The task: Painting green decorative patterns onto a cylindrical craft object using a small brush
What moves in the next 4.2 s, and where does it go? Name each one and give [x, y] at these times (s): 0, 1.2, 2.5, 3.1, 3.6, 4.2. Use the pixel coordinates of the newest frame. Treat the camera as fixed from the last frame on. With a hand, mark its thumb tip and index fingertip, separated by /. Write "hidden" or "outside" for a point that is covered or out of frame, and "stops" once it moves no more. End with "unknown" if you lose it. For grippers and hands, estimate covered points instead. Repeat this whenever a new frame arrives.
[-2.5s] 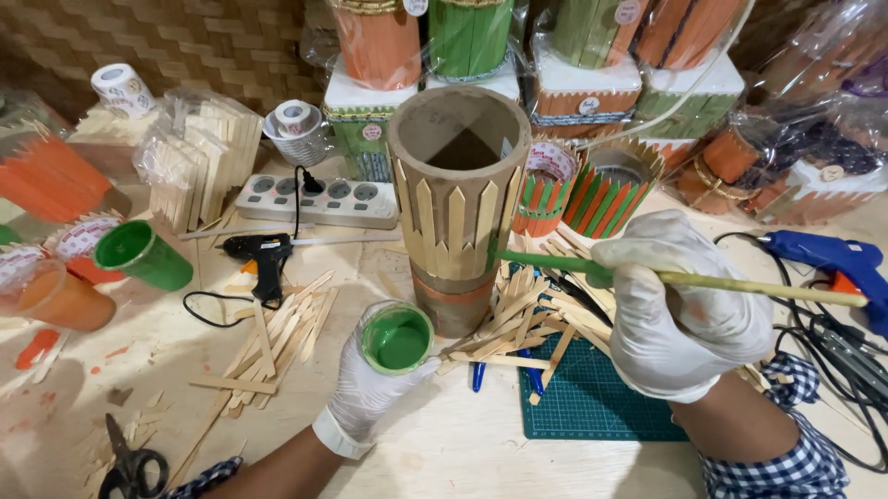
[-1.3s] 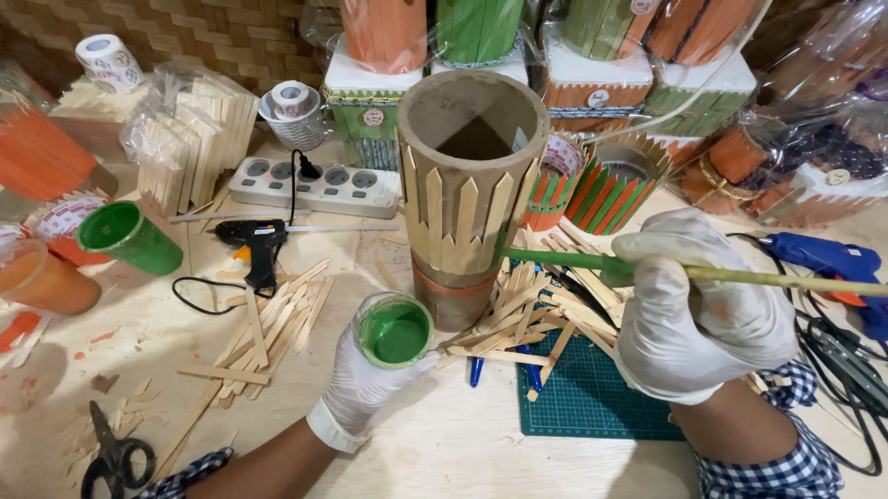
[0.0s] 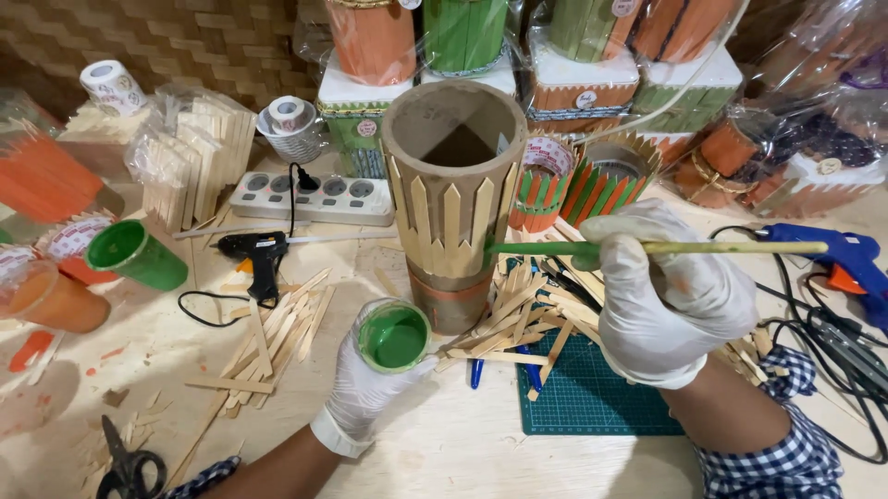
long paintbrush with green tip: [658, 248] outside [617, 256] [541, 275] [541, 270] [625, 221]
left hand: [437, 359]/[403, 306] [429, 348]/[398, 301] [360, 275]/[368, 252] [426, 269]/[432, 239] [427, 277]/[421, 244] [376, 315]/[384, 268]
right hand: [619, 240]/[645, 243] outside [619, 258]/[609, 232] [538, 279]/[532, 252] [535, 262]/[522, 240] [628, 236]/[622, 203]

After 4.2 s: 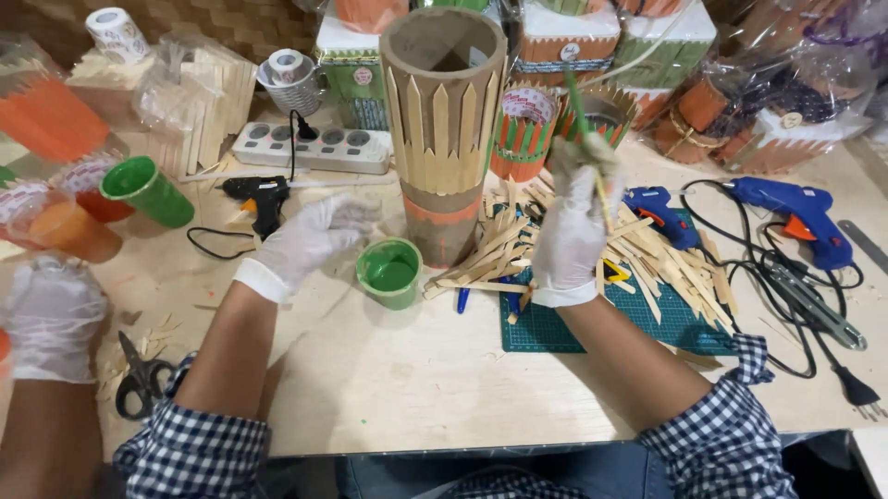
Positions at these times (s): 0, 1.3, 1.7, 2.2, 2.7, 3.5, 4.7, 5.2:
long paintbrush with green tip: [590, 150] [508, 237] [456, 251] [463, 242] [491, 207] [642, 144] [633, 155] [610, 158]
small cup of green paint: [390, 273] [434, 293] [433, 301] [432, 297] stops
left hand: [371, 246]/[378, 205] [475, 307]/[443, 261] [462, 313]/[435, 265] [462, 308]/[434, 264] [466, 307]/[438, 262] stops
right hand: [592, 164]/[587, 133] [480, 258]/[479, 247] [439, 262]/[442, 258] [448, 253]/[451, 255] [483, 211]/[473, 223] [631, 138]/[633, 133] [609, 149]/[608, 146] [584, 152]/[583, 149]

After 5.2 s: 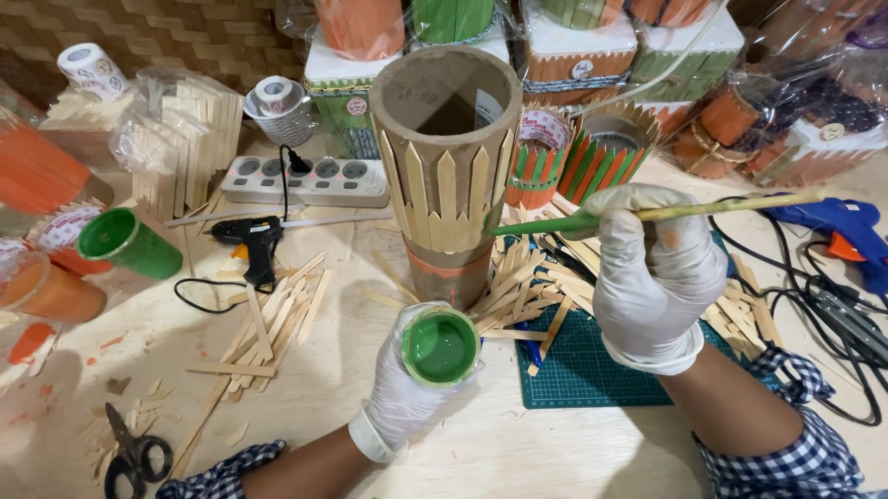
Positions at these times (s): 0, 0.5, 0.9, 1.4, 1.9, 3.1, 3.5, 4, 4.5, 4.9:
long paintbrush with green tip: [652, 213] [679, 215] [655, 218] [652, 216] [689, 221] [658, 217] [664, 220] [677, 222] [714, 240] [675, 230]
left hand: [480, 370]/[446, 307] [473, 369]/[444, 308] [464, 360]/[445, 311] [481, 372]/[446, 310] [478, 374]/[446, 309] [479, 369]/[449, 310] [481, 370]/[449, 311] [481, 369]/[449, 311] stops
right hand: [619, 207]/[617, 201] [648, 210]/[630, 201] [622, 210]/[622, 209] [617, 210]/[614, 207] [658, 212]/[638, 210] [627, 206]/[616, 203] [634, 207]/[619, 204] [644, 214]/[630, 202] [676, 236]/[693, 216] [644, 221]/[626, 212]

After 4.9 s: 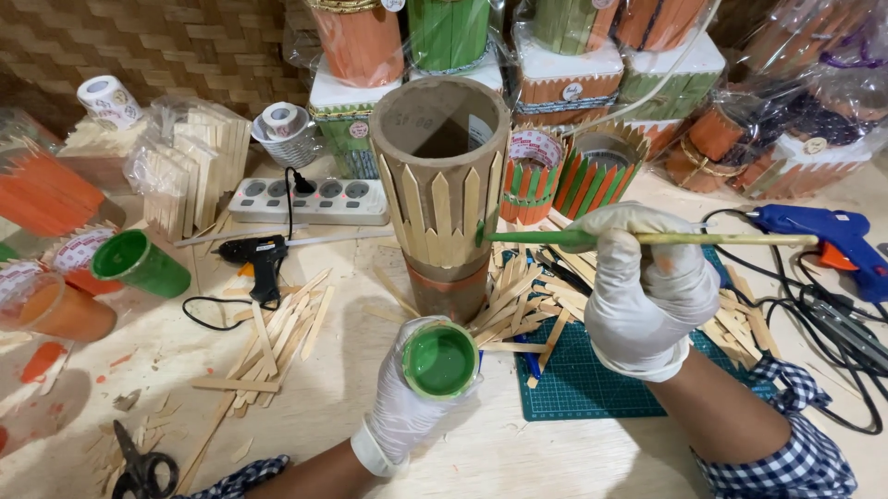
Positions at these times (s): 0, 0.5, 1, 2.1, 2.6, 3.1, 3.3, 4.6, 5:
long paintbrush with green tip: [651, 238] [665, 240] [644, 235] [618, 237] [603, 233] [615, 233] [620, 235] [631, 240] [632, 251]
left hand: [473, 375]/[445, 320] [480, 382]/[444, 323] [476, 381]/[444, 323] [478, 385]/[444, 322] [474, 381]/[446, 323] [473, 381]/[442, 322] [480, 380]/[441, 321] [471, 379]/[443, 324] [417, 339]/[434, 323]
right hand: [621, 231]/[606, 223] [637, 234]/[620, 221] [614, 224]/[599, 223] [589, 233]/[606, 221] [577, 222]/[570, 223] [585, 218]/[578, 223] [596, 219]/[585, 229] [607, 227]/[591, 226] [599, 241]/[646, 237]

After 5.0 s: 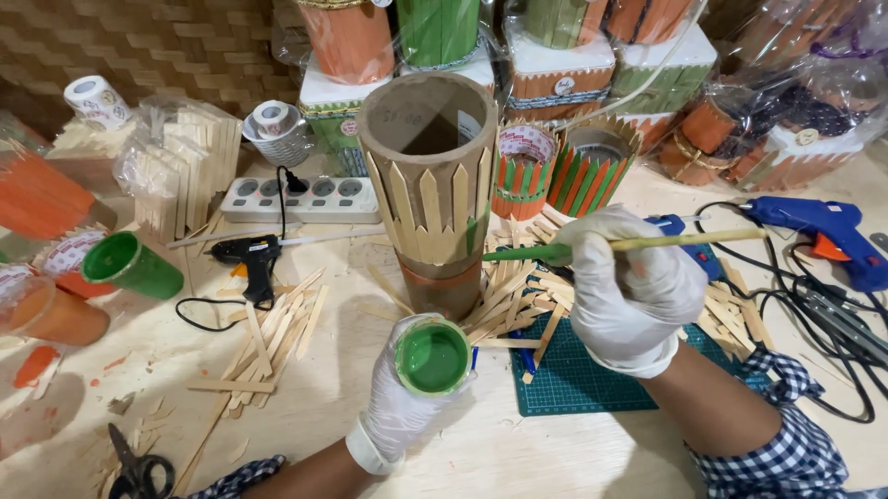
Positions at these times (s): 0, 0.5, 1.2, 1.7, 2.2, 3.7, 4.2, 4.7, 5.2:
long paintbrush with green tip: [623, 245] [599, 240] [621, 241] [637, 239] [610, 234] [597, 254] [591, 242] [619, 245] [603, 245]
left hand: [413, 336]/[429, 320] [471, 382]/[437, 321] [467, 380]/[436, 321] [474, 380]/[438, 319] [473, 381]/[437, 319] [447, 366]/[435, 321] [459, 376]/[435, 321] [470, 382]/[435, 320] [471, 381]/[438, 319]
right hand: [590, 235]/[636, 231] [575, 235]/[611, 225] [592, 238]/[625, 220] [608, 228]/[604, 222] [586, 231]/[618, 218] [563, 250]/[607, 244] [563, 236]/[603, 231] [590, 240]/[638, 252] [579, 237]/[623, 253]

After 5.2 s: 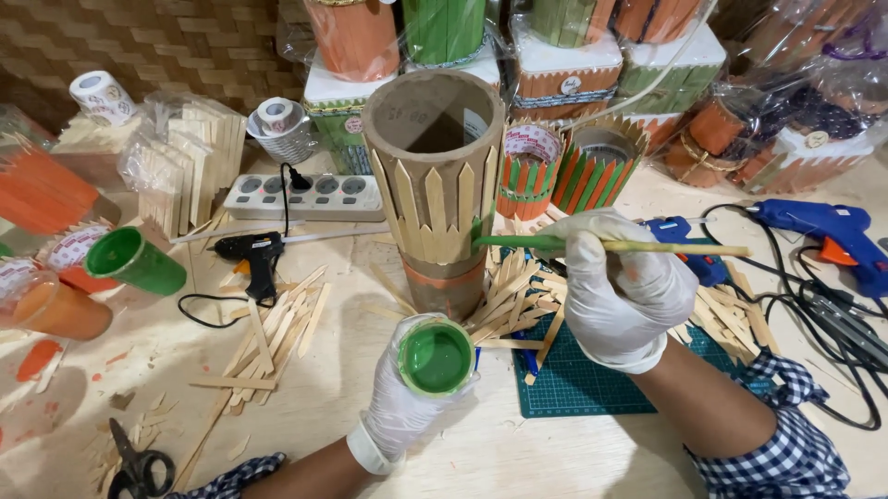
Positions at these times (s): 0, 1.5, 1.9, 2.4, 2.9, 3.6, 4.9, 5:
long paintbrush with green tip: [610, 245] [666, 259] [817, 287] [734, 277] [651, 270] [548, 266] [471, 353] [471, 357]
small cup of green paint: [436, 358] [432, 357] [413, 349] [392, 337] [385, 327] [409, 334] [435, 380] [431, 383]
left hand: [473, 381]/[441, 318] [474, 379]/[437, 319] [454, 371]/[417, 316] [447, 366]/[388, 304] [435, 351]/[386, 291] [436, 383]/[424, 297] [467, 399]/[443, 347] [467, 400]/[447, 350]
right hand: [585, 237]/[632, 253] [639, 254]/[680, 248] [770, 276]/[785, 254] [717, 259]/[686, 255] [652, 252]/[630, 266] [546, 218]/[538, 240] [480, 364]/[460, 356] [477, 365]/[449, 348]

